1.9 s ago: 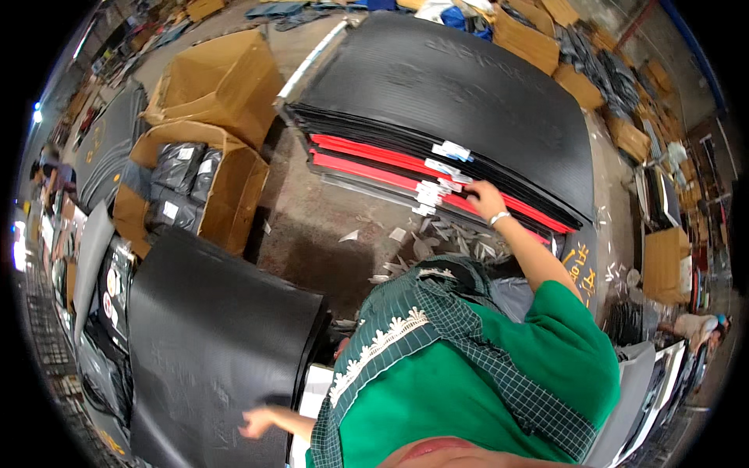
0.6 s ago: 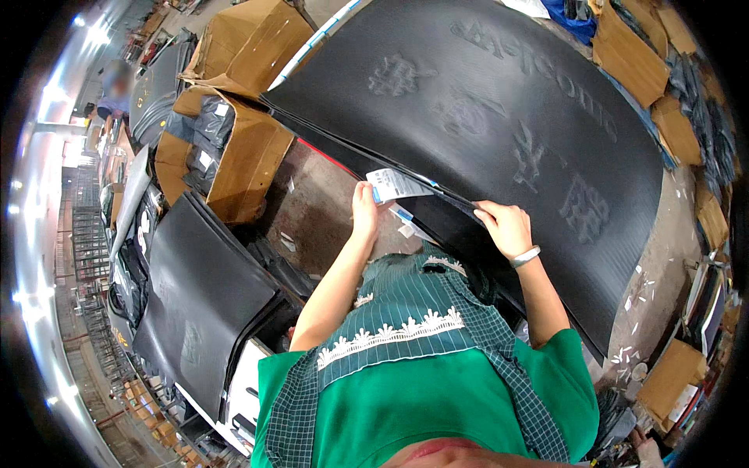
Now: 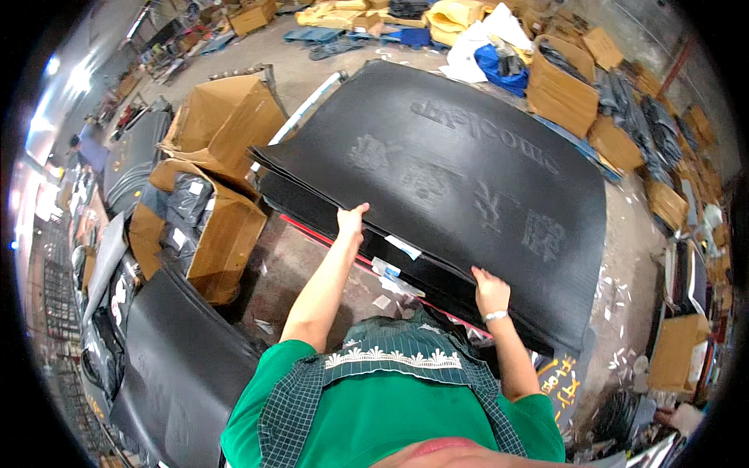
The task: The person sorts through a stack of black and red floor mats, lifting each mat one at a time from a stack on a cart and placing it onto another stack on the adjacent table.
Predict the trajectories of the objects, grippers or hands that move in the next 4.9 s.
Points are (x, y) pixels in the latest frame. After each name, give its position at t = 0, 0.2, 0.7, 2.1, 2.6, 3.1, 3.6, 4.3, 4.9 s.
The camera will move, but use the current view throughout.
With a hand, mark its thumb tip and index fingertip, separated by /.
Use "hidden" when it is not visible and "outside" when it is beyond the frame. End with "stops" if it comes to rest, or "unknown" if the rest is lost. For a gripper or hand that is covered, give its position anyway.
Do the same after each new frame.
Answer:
black mats with embossed Welcome lettering: (451, 181) (451, 196) (422, 199) (299, 206) (118, 355) (190, 393) (188, 384) (182, 376) (182, 376)
left hand: (366, 205)/(358, 197) (358, 218)/(351, 207) (317, 285)/(310, 277) (311, 299)/(295, 282) (155, 439)/(154, 433) (216, 460)/(218, 457) (221, 465)/(226, 467) (216, 369)/(200, 364) (331, 282)/(320, 261)
right hand: (480, 280)/(476, 269) (496, 301)/(491, 292) (482, 162)/(485, 157) (431, 103)/(467, 106) (57, 273)/(66, 242) (229, 368)/(225, 365) (383, 305)/(388, 300) (449, 287)/(463, 252) (445, 295)/(442, 273)

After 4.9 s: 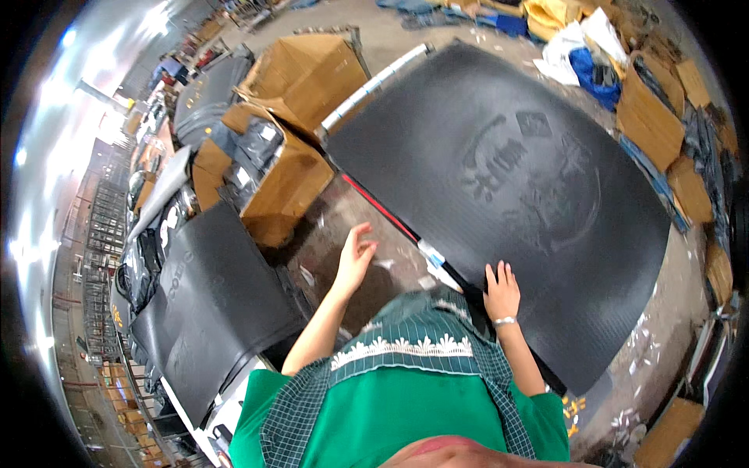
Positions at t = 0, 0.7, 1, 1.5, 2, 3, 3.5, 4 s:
black mat with round embossed design: (513, 197) (516, 190) (516, 184) (516, 193) (509, 202) (479, 208) (350, 162) (141, 292)
left hand: (374, 248)/(368, 226) (434, 250)/(434, 247) (424, 235)/(426, 233) (432, 185)/(423, 179) (394, 213)/(389, 202) (380, 254)/(376, 250) (326, 274)/(321, 259) (142, 393)/(144, 385)
right hand: (488, 289)/(491, 266) (515, 266)/(520, 258) (515, 266)/(517, 256) (511, 294)/(515, 276) (500, 345)/(496, 330) (590, 168)/(605, 170) (466, 52)/(505, 34) (76, 215)/(75, 197)

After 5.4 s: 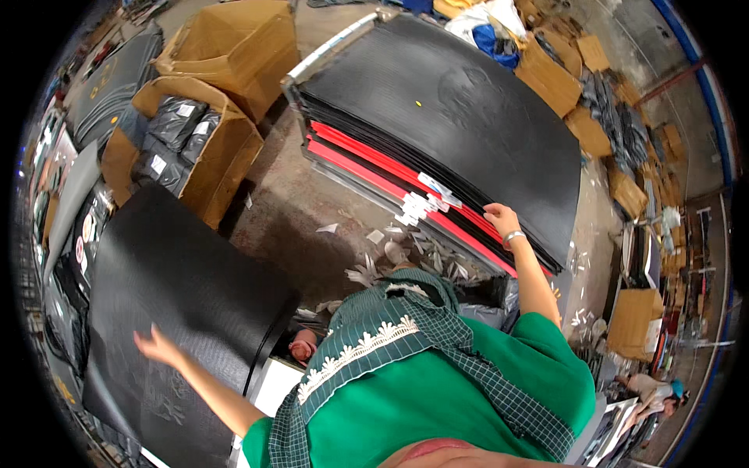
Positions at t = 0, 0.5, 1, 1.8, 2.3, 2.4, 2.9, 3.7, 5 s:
black-backed red mats with round design and yellow dot: (462, 111) (462, 111) (483, 117) (482, 106) (457, 126) (459, 126) (445, 124) (426, 112) (155, 395)
left hand: (152, 332)/(137, 336) (354, 206)/(343, 185) (426, 167)/(416, 167) (416, 89)/(404, 81) (367, 151)/(353, 146) (359, 160)/(344, 155) (339, 178)/(316, 177) (352, 186)/(342, 184) (203, 451)/(205, 450)
right hand: (485, 213)/(485, 205) (467, 208)/(475, 185) (478, 190)/(476, 182) (515, 174)/(515, 164) (489, 250)/(484, 237) (486, 256)/(477, 245) (491, 108)/(498, 107) (511, 100)/(519, 103) (239, 362)/(199, 349)

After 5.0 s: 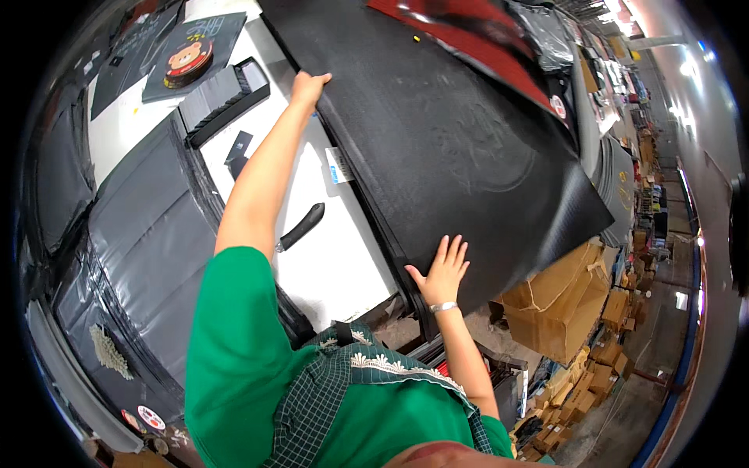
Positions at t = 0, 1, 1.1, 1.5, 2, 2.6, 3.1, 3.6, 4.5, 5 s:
black-backed red mats with round design and yellow dot: (456, 135) (469, 107) (469, 107) (474, 106) (474, 103) (472, 114) (435, 140) (480, 169) stops
black-backed red mats with embossed bear: (441, 450) (441, 450) (441, 450) (441, 450) (441, 450) (441, 450) (441, 450) (441, 450) (405, 423) (406, 421)
left hand: (328, 71)/(320, 68) (368, 192)/(372, 177) (379, 193)/(380, 175) (390, 200)/(381, 175) (405, 199)/(387, 167) (426, 190)/(410, 150) (371, 254)/(365, 219) (443, 328)/(452, 327) (423, 425)/(423, 421) (464, 433)/(447, 425)
right hand: (415, 265)/(450, 236) (478, 240)/(479, 236) (482, 238)/(482, 236) (500, 228)/(495, 230) (492, 231)/(486, 233) (489, 233)/(486, 230) (405, 287)/(405, 279) (390, 420)/(390, 419) (404, 463)/(406, 463) (393, 453)/(405, 456)

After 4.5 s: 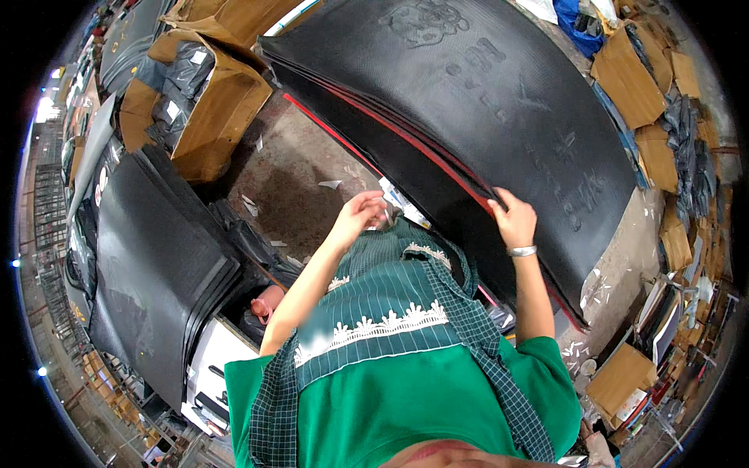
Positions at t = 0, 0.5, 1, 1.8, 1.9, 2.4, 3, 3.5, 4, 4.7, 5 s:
black-backed red mats with embossed bear: (486, 123) (510, 107) (456, 100) (433, 110) (436, 107) (455, 125) (167, 220) (65, 237) (144, 341) (134, 331) (125, 313)
left hand: (375, 204)/(379, 192) (394, 102)/(408, 119) (347, 89)/(342, 86) (240, 181)/(236, 172) (237, 184)/(232, 177) (248, 176)/(250, 178) (214, 246)/(203, 218) (114, 395)/(111, 383) (162, 374)/(165, 373) (180, 353)/(182, 346) (127, 342)/(131, 345)
right hand: (491, 201)/(496, 190) (466, 223)/(477, 195) (476, 217)/(477, 203) (506, 114)/(520, 111) (516, 106)/(530, 111) (513, 101)/(525, 115) (524, 77)/(570, 83) unknown

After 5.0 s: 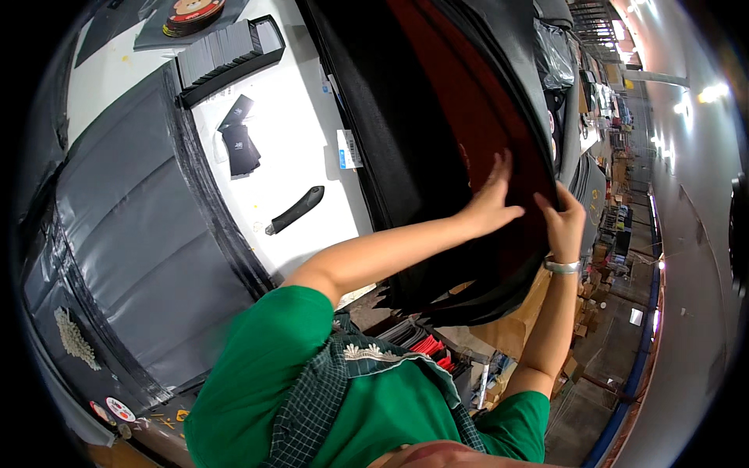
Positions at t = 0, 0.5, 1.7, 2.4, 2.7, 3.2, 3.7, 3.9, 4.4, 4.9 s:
black-backed red mats with embossed bear: (497, 117) (529, 131) (499, 218) (591, 236) (577, 239) (506, 212) (478, 197) (501, 199) (515, 188) (503, 129)
left hand: (521, 209)/(503, 152) (551, 196)/(546, 143) (491, 218)/(491, 216) (602, 209)/(598, 206) (568, 219)/(559, 205) (460, 277)/(452, 289) (403, 291)/(413, 284) (443, 304)/(464, 286) (414, 224)/(432, 202) (524, 134)/(545, 122)
right hand: (541, 195)/(548, 180) (576, 168)/(576, 158) (427, 289)/(425, 282) (601, 254)/(599, 241) (586, 260)/(586, 250) (475, 293)/(466, 284) (421, 315)/(419, 300) (425, 297)/(432, 287) (492, 242)/(523, 229) (516, 185)/(528, 169)

